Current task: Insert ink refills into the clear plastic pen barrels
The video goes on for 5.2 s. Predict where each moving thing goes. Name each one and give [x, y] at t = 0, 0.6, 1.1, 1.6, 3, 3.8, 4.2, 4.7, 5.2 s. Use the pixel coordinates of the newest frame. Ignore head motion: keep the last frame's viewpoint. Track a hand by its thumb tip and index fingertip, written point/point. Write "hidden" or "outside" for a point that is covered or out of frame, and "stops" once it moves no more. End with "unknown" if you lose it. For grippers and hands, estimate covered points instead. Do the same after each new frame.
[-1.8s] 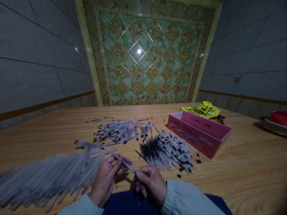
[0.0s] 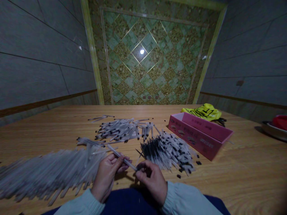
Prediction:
clear plastic pen barrel: [122, 158] [121, 157] [122, 158] [110, 153] [124, 160] [125, 160] [124, 163] [124, 160] [125, 170]
ink refill with black tip: hidden [140, 174] [137, 173] [119, 196] hidden hidden hidden hidden hidden
left hand: [126, 156]/[125, 158] [125, 155]/[123, 157] [123, 154]/[123, 158] [113, 149]/[111, 147] [126, 156]/[129, 159] [130, 158]/[128, 159] [127, 160]/[125, 160] [130, 158]/[127, 159] [125, 165]/[124, 165]
right hand: [136, 172]/[137, 173] [137, 176]/[141, 174] [141, 166]/[139, 170] [133, 203]/[137, 200] [136, 172]/[133, 185] [135, 176]/[139, 184] [136, 172]/[133, 188] [135, 177]/[138, 184] [138, 185]/[134, 203]

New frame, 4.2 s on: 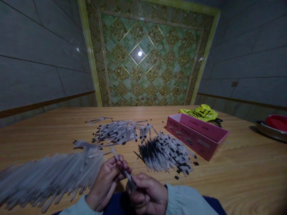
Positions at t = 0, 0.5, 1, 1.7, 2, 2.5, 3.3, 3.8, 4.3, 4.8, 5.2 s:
clear plastic pen barrel: [122, 165] [121, 163] [122, 173] [120, 163] [122, 164] [121, 163] hidden hidden hidden hidden hidden
clear plastic pen barrel: hidden hidden hidden hidden hidden hidden hidden hidden hidden [136, 136] [122, 156]
right hand: [133, 175]/[130, 191] [132, 180]/[136, 187] [135, 188]/[131, 207] [133, 174]/[134, 189] [132, 179]/[133, 193] [131, 181]/[132, 193] [164, 142]/[162, 140] [172, 140]/[170, 137] [147, 141]/[144, 140] [134, 141]/[134, 142] [138, 158]/[138, 160]

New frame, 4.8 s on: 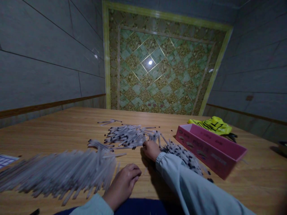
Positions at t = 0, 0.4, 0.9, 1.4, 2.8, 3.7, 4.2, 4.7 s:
clear plastic pen barrel: [146, 142] [135, 160] [132, 163] [134, 166] [132, 164] [133, 166] [132, 165] [131, 164]
left hand: [137, 176]/[144, 177] [141, 169]/[143, 160] [139, 166]/[139, 164] [140, 168]/[139, 167] [139, 166]/[139, 170] [140, 168]/[140, 175] [140, 167]/[140, 172] [136, 165]/[136, 168]
right hand: [144, 147]/[144, 148] [152, 165]/[150, 167] [155, 171]/[148, 181] [153, 172]/[148, 182] [151, 174]/[146, 189] [146, 186]/[148, 187] [149, 178]/[147, 187] [148, 185]/[151, 183]

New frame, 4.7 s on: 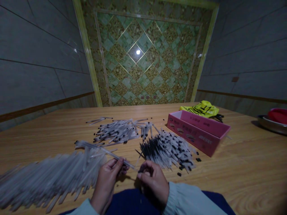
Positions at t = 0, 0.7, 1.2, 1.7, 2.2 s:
clear plastic pen barrel: [119, 159] [113, 154] [123, 161] [131, 160] [128, 164]
ink refill with black tip: [139, 172] [130, 177] [159, 150] [159, 147] hidden
left hand: [125, 159]/[126, 161] [117, 155]/[119, 158] [125, 159]/[129, 161] [129, 168]/[133, 163] [125, 168]/[133, 161]
right hand: [138, 176]/[141, 173] [135, 199]/[139, 199] [160, 150]/[164, 157] [158, 147]/[159, 149] [144, 167]/[145, 177]

